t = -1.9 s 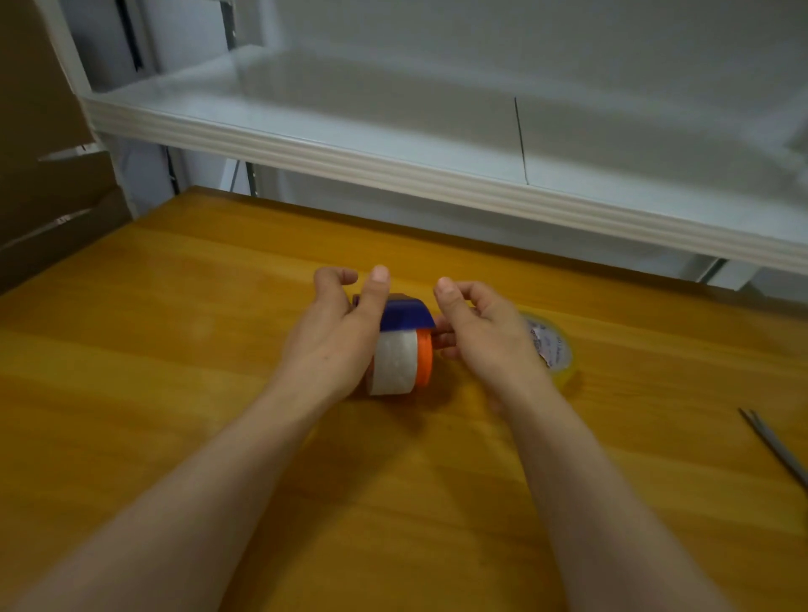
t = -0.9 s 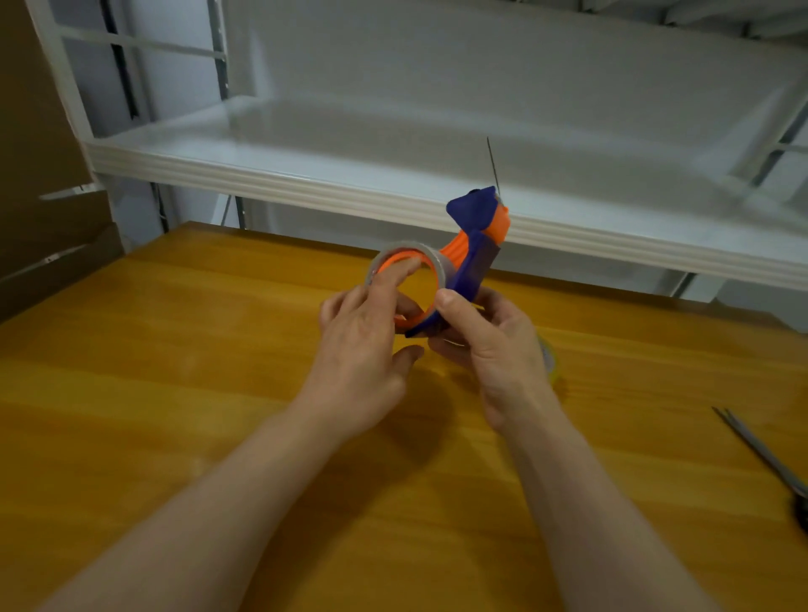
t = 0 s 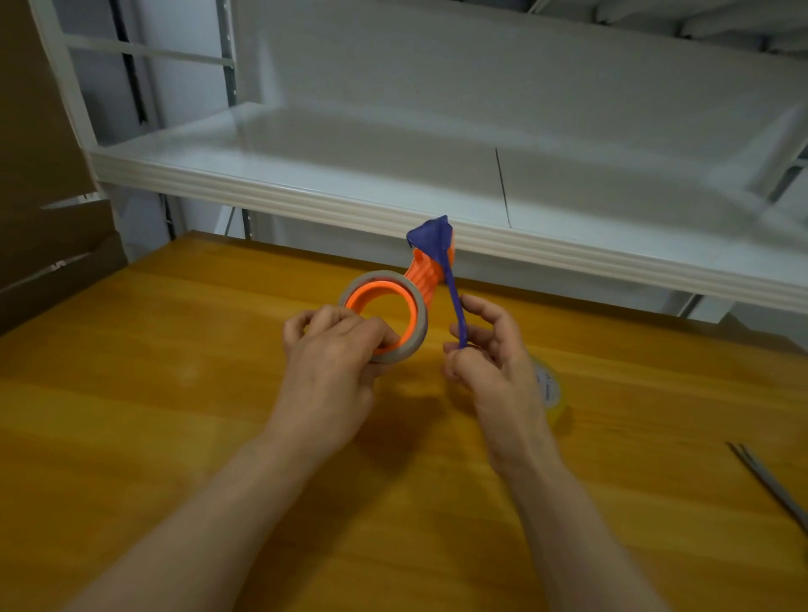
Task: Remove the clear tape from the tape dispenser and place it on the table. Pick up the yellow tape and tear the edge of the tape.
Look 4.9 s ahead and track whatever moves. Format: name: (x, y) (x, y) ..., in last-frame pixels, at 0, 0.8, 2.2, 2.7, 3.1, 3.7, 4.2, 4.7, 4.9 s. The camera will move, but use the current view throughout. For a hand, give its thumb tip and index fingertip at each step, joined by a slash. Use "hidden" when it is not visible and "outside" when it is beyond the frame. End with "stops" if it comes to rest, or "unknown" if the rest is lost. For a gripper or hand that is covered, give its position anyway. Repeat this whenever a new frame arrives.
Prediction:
blue and orange tape dispenser: (424, 284) (442, 335) (430, 347) (419, 365) (405, 377) (425, 411) stops
clear tape roll: (383, 315) (399, 345) (302, 322) (278, 339) stops
yellow tape roll: (547, 390) (547, 390) (547, 390) (547, 390) (547, 390) (547, 390) (510, 383) (453, 337) (437, 329)
left hand: (372, 375)/(389, 355) (381, 378)/(391, 370) (330, 330)/(306, 281) (409, 403)/(375, 289) (394, 407)/(366, 299) (380, 377)/(390, 286) (376, 359)/(397, 295) (437, 333)/(447, 326) (428, 328)/(440, 325)
right hand: (446, 356)/(456, 301) (444, 348)/(461, 317) (438, 350)/(456, 319) (427, 363)/(429, 341) (428, 365)/(408, 350) (505, 339)/(499, 350) (511, 390)/(508, 376) (455, 336)/(445, 327) (434, 338)/(428, 323)

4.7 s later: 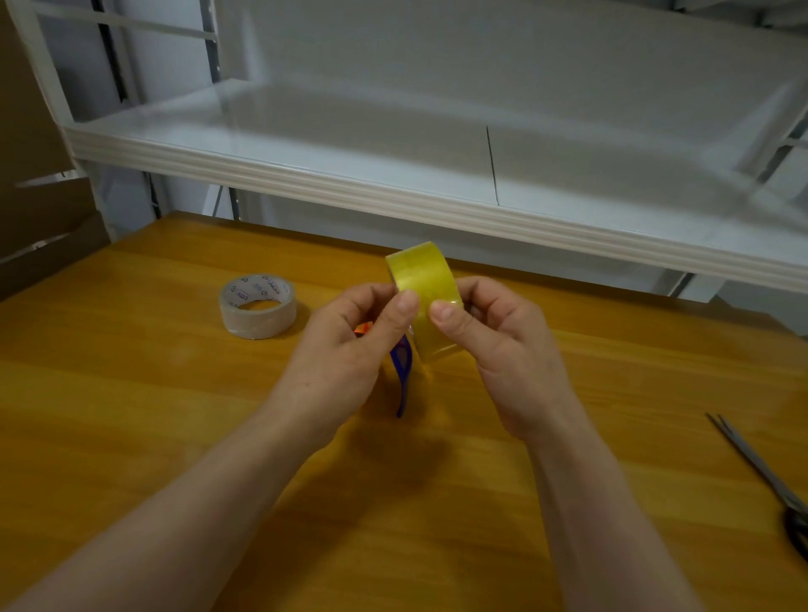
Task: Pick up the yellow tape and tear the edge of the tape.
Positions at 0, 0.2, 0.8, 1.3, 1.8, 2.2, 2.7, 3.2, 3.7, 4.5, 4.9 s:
yellow tape roll: (425, 298) (407, 289) (399, 299) (419, 296) (397, 287) (425, 288) (395, 295) (394, 296) (379, 307) (392, 309) (383, 323)
left hand: (415, 300)/(428, 296) (407, 296)/(421, 295) (403, 277)/(417, 280) (423, 309)/(429, 285) (395, 282)/(401, 277) (422, 316)/(420, 283) (387, 294)/(398, 286) (408, 309)/(401, 276) (373, 283)/(396, 277) (388, 305)/(402, 289) (370, 289)/(380, 286)
right hand: (435, 306)/(426, 297) (415, 307)/(408, 293) (414, 296)/(414, 324) (434, 274)/(418, 293) (411, 293)/(401, 282) (441, 274)/(426, 271) (413, 294)/(399, 277) (412, 296)/(396, 291) (402, 322)/(388, 305) (414, 314)/(396, 283) (405, 314)/(381, 329)

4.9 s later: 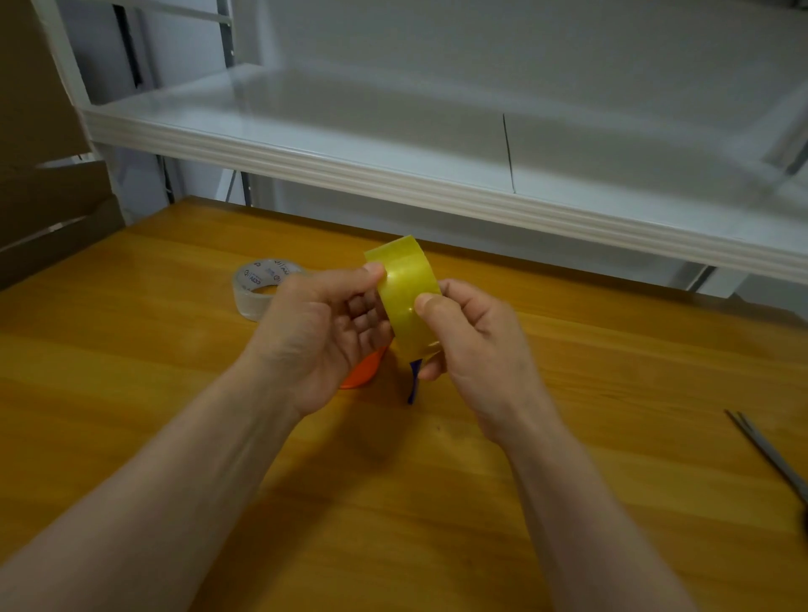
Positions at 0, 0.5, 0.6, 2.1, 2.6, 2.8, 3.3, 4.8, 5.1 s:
yellow tape roll: (407, 297) (413, 287) (413, 286) (419, 292) (417, 295) (419, 295) (425, 297) (426, 284) (428, 283)
left hand: (385, 271)/(395, 270) (419, 303)/(423, 280) (419, 297)/(418, 282) (419, 298)/(422, 290) (427, 305)/(432, 288) (420, 299)/(429, 286) (435, 307)/(439, 288) (444, 334)/(441, 288) (432, 331)/(438, 289)
right hand: (421, 298)/(396, 313) (432, 302)/(405, 306) (428, 304)/(399, 302) (436, 287)/(416, 295) (447, 296)/(422, 308) (448, 297)/(419, 303) (458, 291)/(429, 306) (423, 304)/(413, 284) (425, 312)/(414, 289)

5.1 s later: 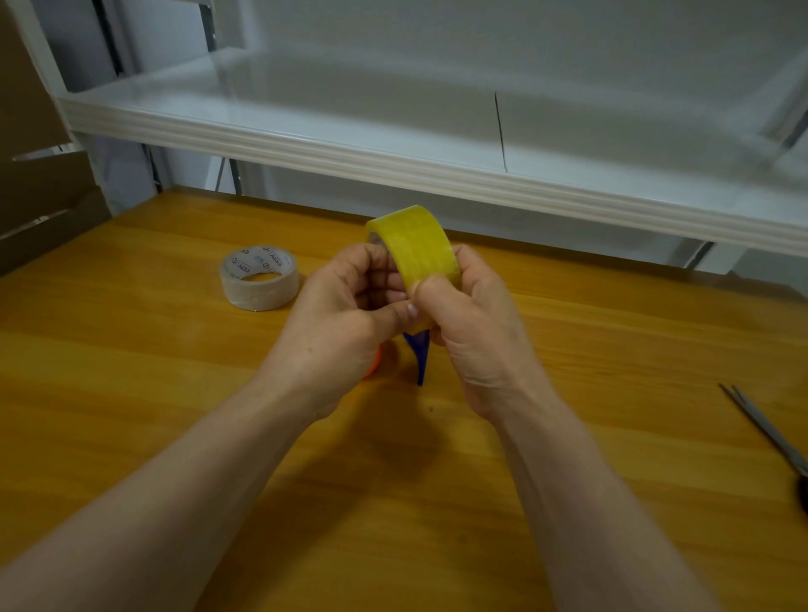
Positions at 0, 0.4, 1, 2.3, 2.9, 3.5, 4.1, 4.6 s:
yellow tape roll: (414, 261) (410, 261) (411, 255) (402, 251) (398, 254) (391, 256) (391, 262) (409, 312)
left hand: (421, 311)/(425, 268) (414, 285)/(410, 250) (392, 257)/(379, 243) (361, 264)/(367, 259) (404, 266)/(367, 223) (368, 242)/(366, 236) (361, 231)/(369, 249) (407, 246)/(393, 245)
right hand: (412, 291)/(401, 269) (420, 282)/(403, 259) (412, 271)/(414, 238) (401, 270)/(402, 240) (393, 274)/(397, 248) (393, 276)/(395, 243) (387, 270)/(418, 220) (413, 258)/(415, 252)

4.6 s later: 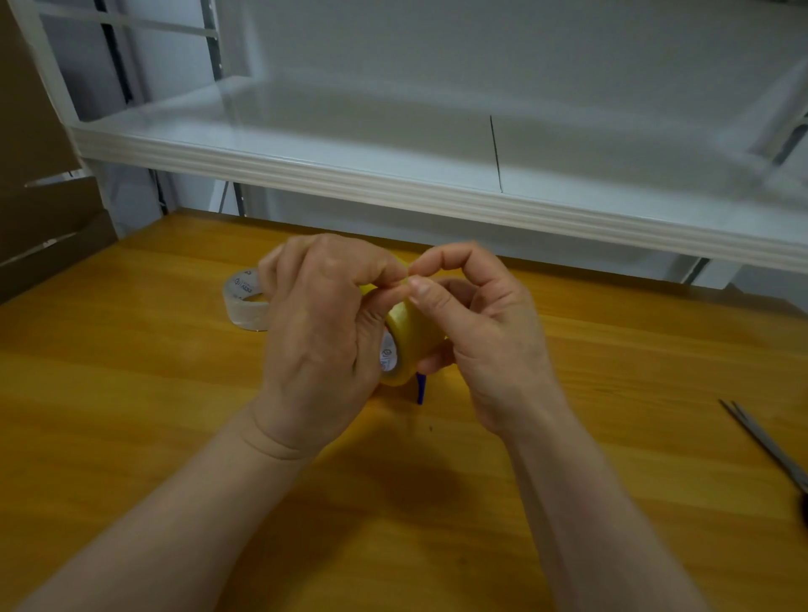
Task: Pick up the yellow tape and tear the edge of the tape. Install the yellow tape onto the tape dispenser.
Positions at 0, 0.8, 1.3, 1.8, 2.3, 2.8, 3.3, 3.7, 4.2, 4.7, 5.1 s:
blue and orange tape dispenser: (419, 385) (419, 385) (419, 385) (419, 385) (419, 385) (376, 340) (395, 325) (413, 235) (369, 219) (358, 231) (357, 231)
yellow tape roll: (407, 334) (388, 288) (364, 287) (364, 288) (329, 286) (317, 288) (321, 287) (336, 296) (347, 300) (344, 306) (352, 308)
left hand: (403, 272)/(390, 271) (415, 298)/(388, 248) (386, 279)/(358, 238) (365, 266)/(357, 251) (329, 251)/(316, 239) (317, 249)/(305, 232) (317, 251)/(304, 235) (328, 261)/(315, 245) (332, 258)/(321, 243) (334, 262)/(326, 250) (344, 267)/(336, 260)
right hand: (410, 282)/(411, 276) (408, 270)/(410, 264) (371, 254)/(375, 256) (371, 256)/(373, 259) (380, 259)/(374, 214) (388, 325)/(403, 344) (402, 318)/(411, 304) (420, 250)/(458, 206) (359, 284)/(406, 207) (345, 278)/(399, 221) (344, 284)/(399, 221)

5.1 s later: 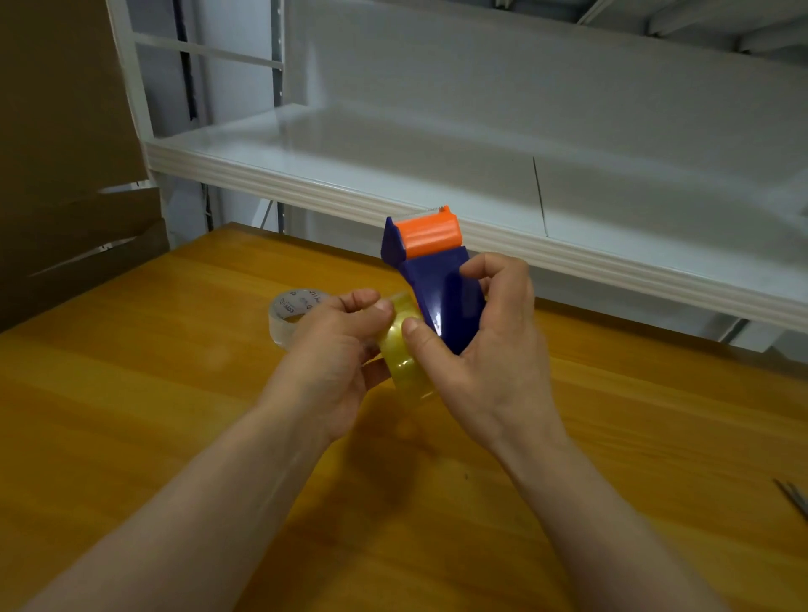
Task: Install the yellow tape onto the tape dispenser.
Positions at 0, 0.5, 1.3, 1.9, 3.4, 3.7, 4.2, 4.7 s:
blue and orange tape dispenser: (434, 280) (420, 302) (400, 299) (455, 367) (465, 405) (459, 401) (461, 400) (467, 401)
yellow tape roll: (403, 346) (390, 355) (362, 244) (434, 302) (450, 341) (449, 337) (465, 329) (471, 334)
left hand: (400, 305)/(391, 296) (389, 301)/(382, 287) (388, 284)/(375, 249) (431, 348)/(452, 312) (454, 365)/(464, 325) (453, 346)/(465, 333) (453, 337)/(457, 342) (453, 331)/(466, 333)
right hand: (401, 323)/(462, 266) (377, 342)/(444, 289) (421, 328)/(435, 249) (472, 315)/(460, 299) (472, 350)/(475, 358) (469, 339)/(473, 344) (463, 336)/(452, 300) (471, 325)/(475, 335)

